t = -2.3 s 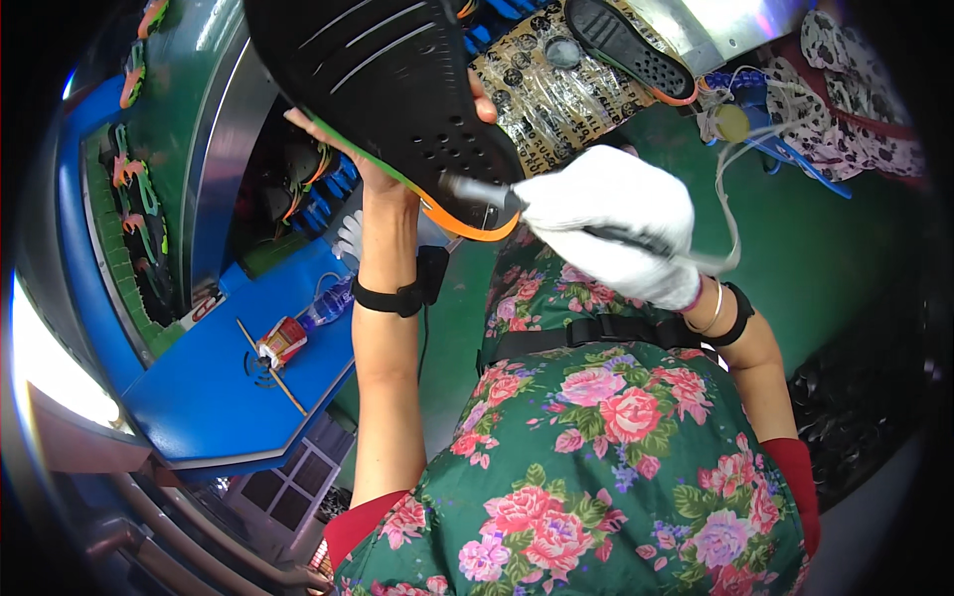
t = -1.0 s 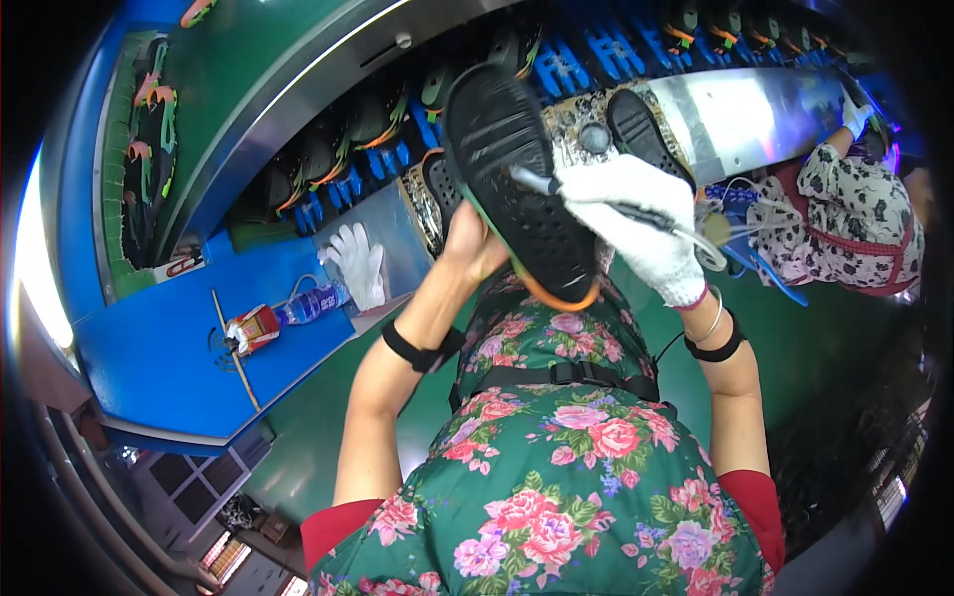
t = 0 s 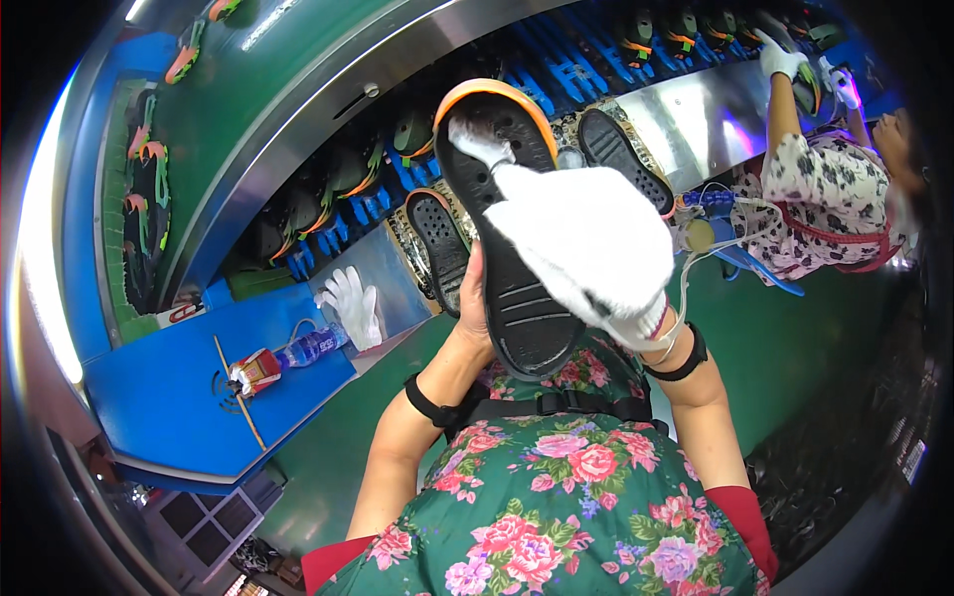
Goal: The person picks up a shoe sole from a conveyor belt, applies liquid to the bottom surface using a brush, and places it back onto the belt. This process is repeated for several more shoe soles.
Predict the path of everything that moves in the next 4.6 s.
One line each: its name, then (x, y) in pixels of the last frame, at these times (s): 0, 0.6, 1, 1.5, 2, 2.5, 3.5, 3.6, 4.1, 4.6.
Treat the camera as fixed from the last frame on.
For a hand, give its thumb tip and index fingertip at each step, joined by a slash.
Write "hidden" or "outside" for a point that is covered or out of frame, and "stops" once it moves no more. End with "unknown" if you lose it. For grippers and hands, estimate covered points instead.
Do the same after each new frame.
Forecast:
glue brush with feed tube: (529, 194) (530, 230) (515, 263) (521, 263) (512, 328) (520, 309) (515, 332) (512, 314) (562, 158) (555, 240)
black sole with orange heel: (510, 231) (480, 227) (467, 201) (419, 191) (415, 186) (444, 177) (495, 194) (484, 191) (491, 232) (263, 250)
left hand: (445, 240)/(520, 212) (438, 231)/(512, 209) (404, 209)/(511, 170) (370, 196)/(474, 141) (359, 198)/(450, 133) (366, 187)/(491, 153) (420, 176)/(481, 173) (411, 175)/(483, 172) (441, 223)/(521, 218) (211, 328)/(285, 224)
right hand: (534, 252)/(504, 220) (524, 271)/(504, 241) (513, 292)/(493, 275) (512, 301)/(496, 276) (514, 338)/(506, 329) (514, 339)/(497, 326) (518, 351)/(501, 347) (513, 343)/(503, 335) (550, 183)/(527, 170) (563, 256)/(557, 238)

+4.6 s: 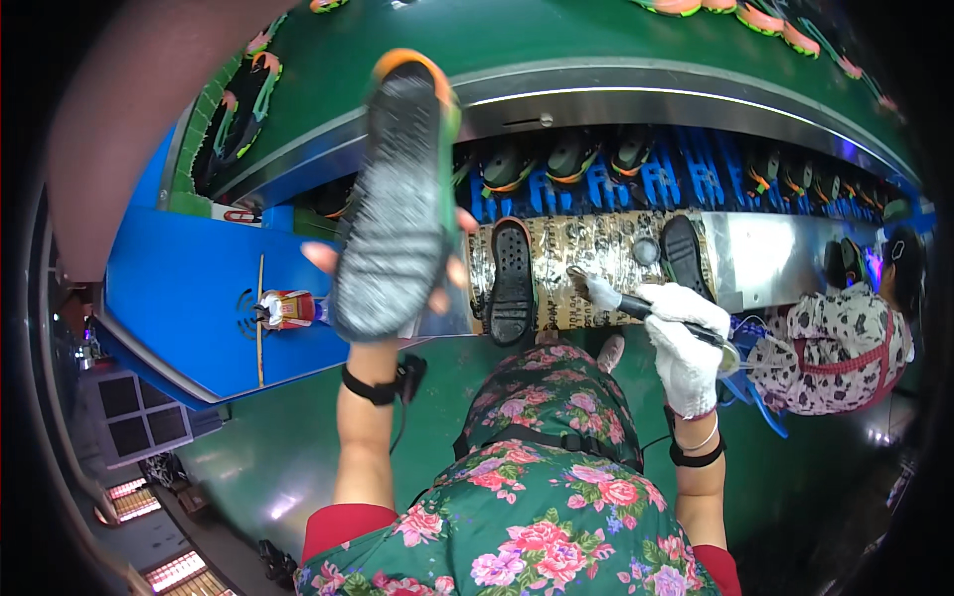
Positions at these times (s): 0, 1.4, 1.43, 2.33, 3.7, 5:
glue brush with feed tube: (644, 310) (684, 310) (683, 306) (628, 262) (604, 320) (609, 352)
black sole with orange heel: hidden (528, 125) (531, 139) (594, 280) (550, 260) (553, 216)
left hand: (301, 244)/(433, 190) (502, 163)/(484, 142) (511, 186)/(485, 156) (529, 261)/(594, 247) (493, 241)/(584, 260) (480, 206)/(595, 218)
right hand: (645, 325)/(647, 309) (690, 321)/(696, 302) (691, 318)/(696, 297) (617, 295)/(611, 274) (596, 338)/(590, 315) (601, 368)/(606, 349)

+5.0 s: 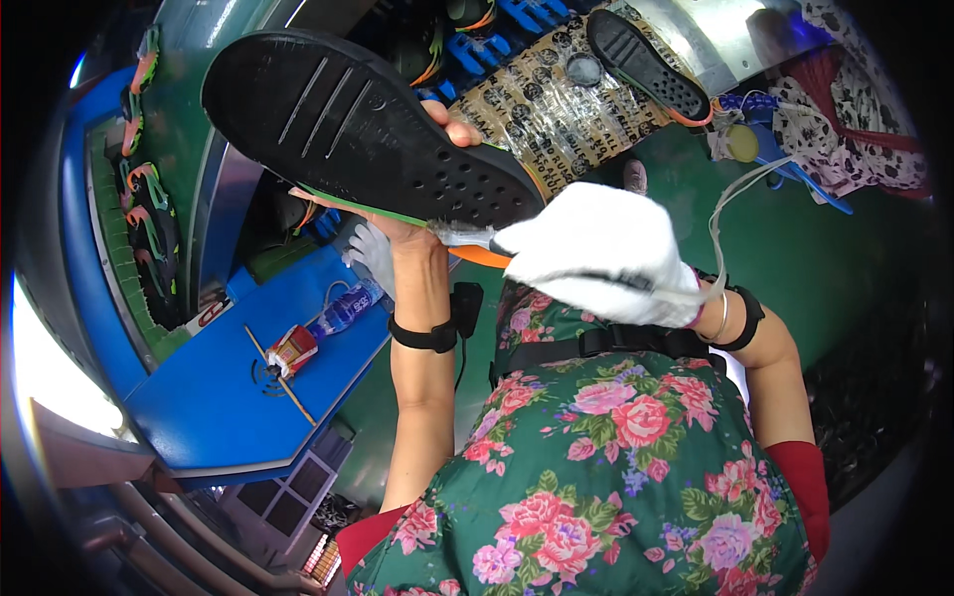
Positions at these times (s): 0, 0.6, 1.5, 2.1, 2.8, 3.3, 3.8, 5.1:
glue brush with feed tube: (534, 255) (547, 244) (549, 259) (579, 250) (569, 293) (560, 277) (580, 145) (528, 185)
black sole with orange heel: (373, 146) (356, 133) (393, 108) (410, 96) (498, 114) (530, 142) (512, 143) (499, 153)
left hand: (297, 206)/(424, 106) (284, 193)/(412, 99) (289, 167)/(419, 56) (286, 170)/(456, 59) (361, 91)/(519, 66) (458, 77)/(544, 105) (483, 143)/(529, 123) (437, 171)/(539, 123)
right hand: (540, 275)/(520, 259) (551, 261)/(541, 244) (554, 294)/(538, 282) (587, 260)/(581, 239) (578, 313)/(557, 303) (570, 293)/(542, 293) (579, 158)/(558, 138) (550, 217)/(511, 187)

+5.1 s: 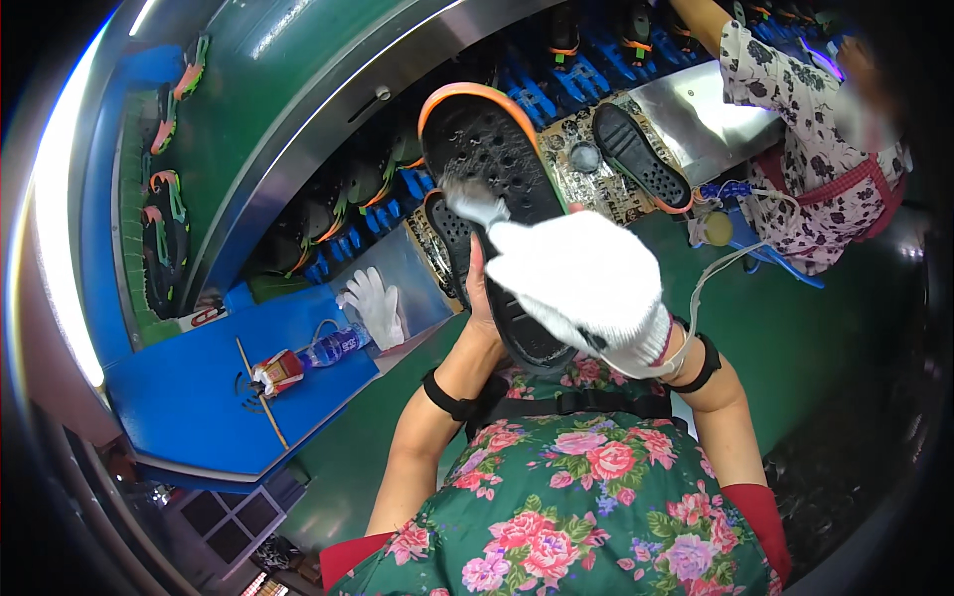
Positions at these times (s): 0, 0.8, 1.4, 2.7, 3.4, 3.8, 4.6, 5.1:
glue brush with feed tube: (529, 253) (539, 250) (535, 300) (522, 313) (567, 219) (560, 261) (650, 240) (565, 198)
black sole with orange heel: (502, 226) (446, 193) (428, 191) (495, 199) (359, 256) hidden hidden hidden
black sole with orange heel: hidden hidden hidden hidden hidden hidden outside (388, 158)
left hand: (447, 233)/(539, 205) (391, 205)/(484, 141) (367, 200)/(478, 133) (420, 173)/(499, 168) (296, 323)/(396, 227) (181, 263)/(210, 201) outside (396, 199)/(383, 171)
right hand: (542, 281)/(517, 253) (532, 295)/(516, 271) (534, 327)/(523, 312) (533, 353)/(518, 345) (585, 237)/(575, 211) (557, 268)/(545, 250) (658, 242)/(651, 224) (594, 198)/(566, 173)

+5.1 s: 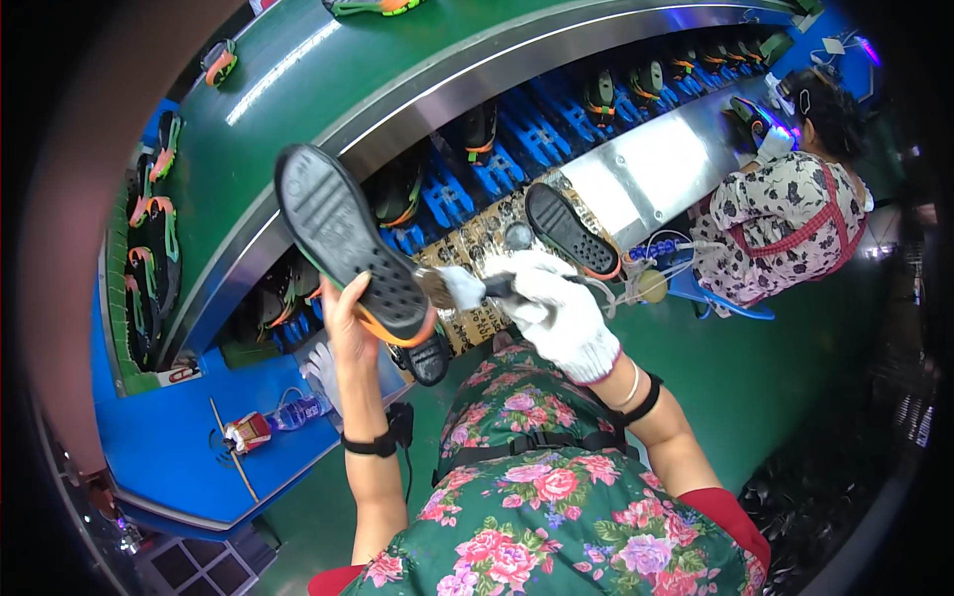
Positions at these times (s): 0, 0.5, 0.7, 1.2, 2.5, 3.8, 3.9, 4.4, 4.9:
glue brush with feed tube: (499, 286) (459, 304) (457, 296) (457, 288) (458, 343) (470, 375) (476, 371) (478, 374) (464, 388)
black sole with orange heel: (353, 243) (450, 323) (448, 323) (448, 324) (411, 312) (370, 283) (367, 282) (357, 279) (367, 274)
left hand: (360, 281)/(348, 254) (379, 329)/(441, 294) (379, 324)/(432, 285) (379, 334)/(446, 290) (351, 325)/(440, 296) (296, 326)/(401, 266) (294, 327)/(402, 266) (291, 328)/(397, 272) (294, 319)/(405, 264)
right hand: (523, 285)/(500, 265) (458, 314)/(449, 293) (463, 316)/(447, 301) (455, 334)/(438, 319) (456, 373)/(438, 359) (476, 389)/(464, 380) (477, 385)/(467, 373) (482, 383)/(474, 374) (468, 413)/(454, 403)

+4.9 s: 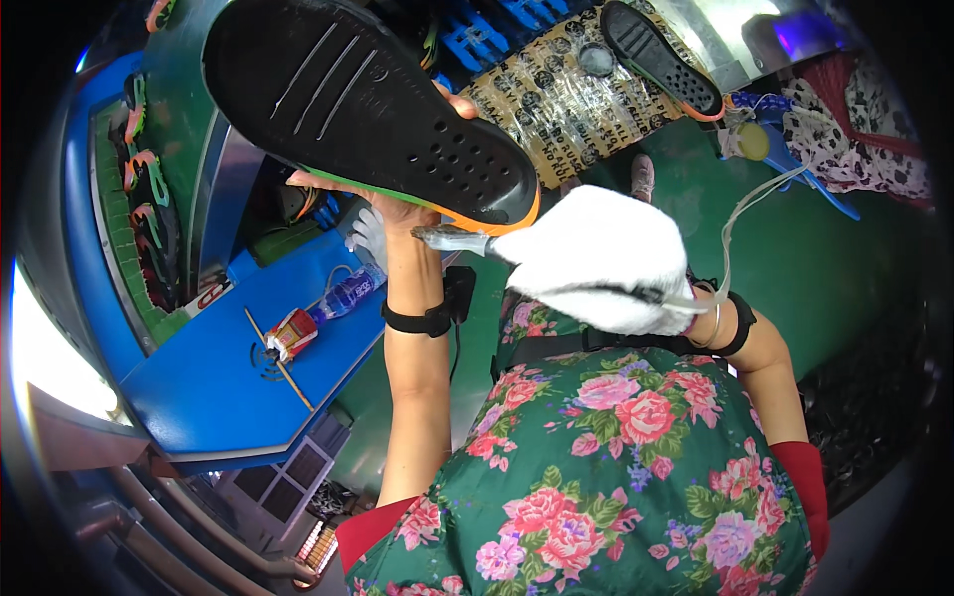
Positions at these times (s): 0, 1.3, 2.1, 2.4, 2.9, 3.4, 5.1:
glue brush with feed tube: (529, 261) (570, 249) (577, 259) (570, 281) (549, 250) (603, 117) (537, 130)
black sole with orange heel: (373, 116) (357, 120) (426, 100) (467, 106) (516, 119) (493, 133) (501, 132)
left hand: (287, 201)/(426, 92) (290, 176)/(429, 112) (288, 157)/(474, 64) (312, 116)/(481, 56) (405, 66)/(536, 88) (445, 128)/(509, 110) (443, 159)/(528, 117)
right hand: (537, 298)/(515, 287) (572, 269)/(562, 263) (575, 267)/(568, 255) (571, 304)/(549, 296) (563, 286)/(535, 284) (574, 128)/(560, 102) (550, 176)/(510, 143)

